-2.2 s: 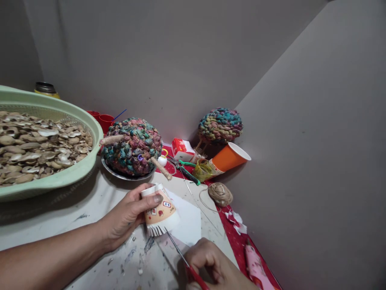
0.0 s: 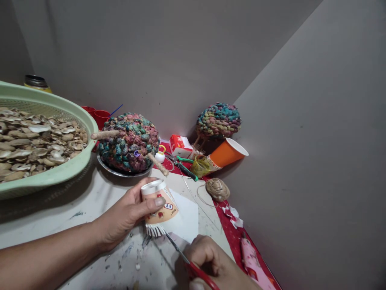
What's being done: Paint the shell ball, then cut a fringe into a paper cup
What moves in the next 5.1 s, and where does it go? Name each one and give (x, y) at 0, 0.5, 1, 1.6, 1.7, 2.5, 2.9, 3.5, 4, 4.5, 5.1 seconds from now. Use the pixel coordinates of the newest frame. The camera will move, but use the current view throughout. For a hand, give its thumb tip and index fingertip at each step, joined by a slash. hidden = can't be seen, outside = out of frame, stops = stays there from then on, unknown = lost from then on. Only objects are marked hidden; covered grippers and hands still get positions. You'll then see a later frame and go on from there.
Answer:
small printed paper cup: (159, 206) (160, 209) (160, 214) (152, 214) (152, 215) (152, 218) (152, 218) (149, 210) (151, 203) (153, 204) (155, 205)
red-handled scissors: (188, 262) (191, 263) (192, 267) (179, 268) (178, 269) (173, 268) (172, 268) (181, 264) (180, 265) (182, 260) (185, 258)
left hand: (168, 198)/(164, 186) (169, 204)/(164, 187) (172, 210)/(166, 193) (165, 197)/(163, 194) (166, 198)/(161, 194) (169, 207)/(159, 197) (167, 206)/(158, 197) (163, 193)/(158, 192) (158, 186)/(157, 184) (159, 187)/(155, 184) (161, 189)/(157, 184)
right hand: outside outside/(215, 289) outside (180, 281)/(198, 288) (181, 279)/(196, 288) (181, 277)/(187, 286) (180, 276)/(186, 286) (179, 282)/outside outside outside/(200, 288) (183, 285)/outside

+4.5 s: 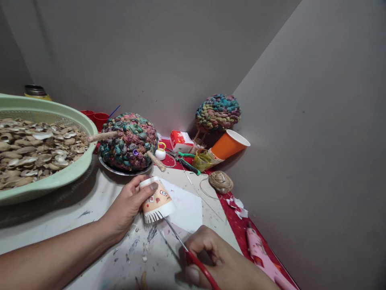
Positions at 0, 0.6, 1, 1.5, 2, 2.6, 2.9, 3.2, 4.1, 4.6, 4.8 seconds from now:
small printed paper cup: (156, 200) (157, 201) (158, 201) (158, 201) (160, 204) (162, 208) (163, 209) (163, 209) (159, 201) stops
red-handled scissors: (186, 251) (189, 249) (189, 247) (191, 249) (192, 251) (191, 254) (190, 258) (190, 258) (190, 254) stops
left hand: (160, 184)/(157, 180) (162, 185)/(158, 181) (161, 185)/(162, 178) (161, 187)/(162, 178) (166, 191)/(163, 182) (168, 194)/(163, 184) (170, 199)/(164, 183) (168, 195)/(162, 181) (164, 187)/(162, 178) stops
right hand: (182, 279)/(205, 276) (186, 272)/(208, 278) (190, 272)/(209, 278) (191, 274)/(213, 274) (193, 279)/(214, 278) (192, 284)/(217, 280) (187, 285)/(215, 282) (190, 287)/(210, 284) (189, 286)/(209, 282) (188, 283)/(208, 282) (187, 284)/(208, 281)

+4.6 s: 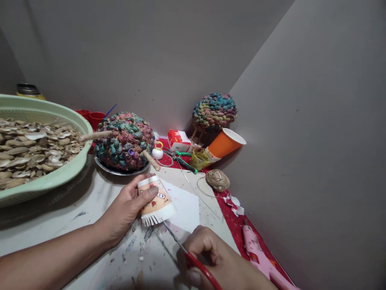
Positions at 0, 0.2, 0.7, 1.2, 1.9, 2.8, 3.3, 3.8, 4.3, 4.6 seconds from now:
small printed paper cup: (155, 201) (155, 201) (155, 201) (155, 201) (159, 206) (161, 210) (160, 215) (160, 217) (159, 216) (155, 207)
red-handled scissors: (186, 253) (186, 252) (185, 251) (187, 254) (188, 255) (196, 255) (195, 260) (195, 259) (194, 260) (197, 254)
left hand: (160, 186)/(158, 178) (160, 187)/(158, 179) (159, 187)/(158, 180) (160, 187)/(159, 180) (164, 193)/(159, 180) (170, 204)/(163, 182) (168, 204)/(162, 186) (171, 207)/(163, 188) (169, 201)/(163, 188) (164, 191)/(163, 190)
right hand: (183, 282)/(204, 280) (182, 283)/(204, 279) (181, 283)/(208, 279) (187, 282)/(209, 280) (192, 286)/(207, 286) (207, 277)/outside (208, 281)/outside (207, 284)/outside (211, 287)/outside outside/(216, 280)

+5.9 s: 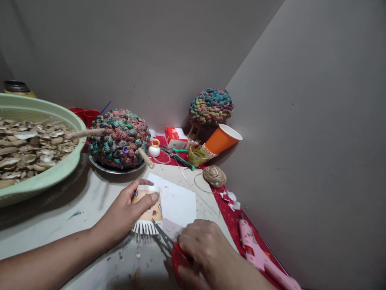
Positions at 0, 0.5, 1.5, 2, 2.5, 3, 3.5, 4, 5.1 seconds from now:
small printed paper cup: (148, 209) (148, 211) (145, 204) (145, 197) (146, 196) (148, 198) (148, 199) (148, 199) (153, 206)
red-handled scissors: (174, 249) (174, 252) (195, 258) (186, 255) (184, 245) stops
left hand: (159, 191)/(154, 187) (160, 193)/(153, 188) (157, 187)/(154, 190) (151, 180)/(151, 181) (148, 179)/(148, 177) (150, 182)/(149, 179) (152, 183)/(150, 182) (152, 183)/(150, 182) (158, 191)/(153, 182)
right hand: (179, 260)/(189, 266) (180, 279)/(201, 273) outside/(212, 279) outside/(206, 283) (186, 275)/(197, 283) (185, 274)/(199, 281) (185, 273)/(204, 274) (187, 275)/(204, 276) (188, 274)/(207, 280)

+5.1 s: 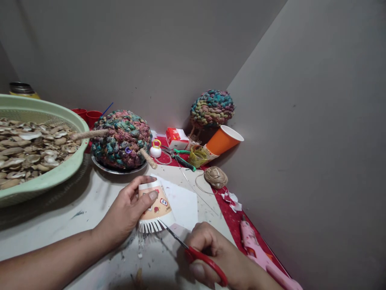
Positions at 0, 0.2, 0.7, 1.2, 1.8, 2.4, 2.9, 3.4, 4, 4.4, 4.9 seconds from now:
small printed paper cup: (155, 206) (154, 205) (152, 199) (151, 197) (151, 198) (153, 201) (152, 199) (154, 199) (155, 202) stops
red-handled scissors: (187, 248) (186, 247) (180, 252) (182, 250) (184, 248) (185, 249) (185, 251) (186, 249) (188, 251) (191, 248) (192, 250)
left hand: (160, 192)/(155, 182) (160, 190)/(154, 178) (159, 187)/(153, 175) (155, 183)/(152, 173) (156, 185)/(152, 174) (157, 187)/(154, 176) (155, 185)/(152, 174) (157, 188)/(153, 175) (160, 193)/(153, 176) (160, 193)/(151, 174) (162, 197)/(153, 175)
right hand: (190, 274)/(209, 280) (184, 276)/(209, 277) outside/(199, 277) (179, 281)/(194, 284) (181, 277)/(203, 281) (185, 279)/(201, 285) (186, 282)/(202, 286) (186, 276)/(200, 287) (196, 278)/outside (203, 272)/(208, 289) (205, 271)/outside

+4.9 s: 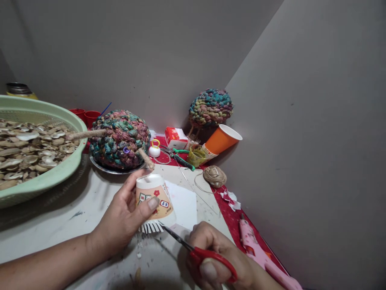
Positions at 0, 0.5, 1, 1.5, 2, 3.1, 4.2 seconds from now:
small printed paper cup: (154, 203) (152, 200) (146, 201) (145, 202) (150, 207) (150, 200) (155, 197)
red-handled scissors: (191, 249) (201, 251) (183, 246) (175, 241) (170, 240) (200, 216) (215, 215)
left hand: (160, 197)/(151, 175) (155, 187)/(153, 175) (154, 184)/(156, 183) (154, 187)/(156, 185) (160, 193)/(158, 185) (153, 181)/(155, 186) (150, 187)/(151, 179)
right hand: (203, 270)/(207, 289) (227, 281)/(214, 288) (184, 276)/(202, 263) (185, 257)/(194, 257) (180, 258)/(184, 255) (203, 239)/(198, 251) (216, 237)/(205, 250)

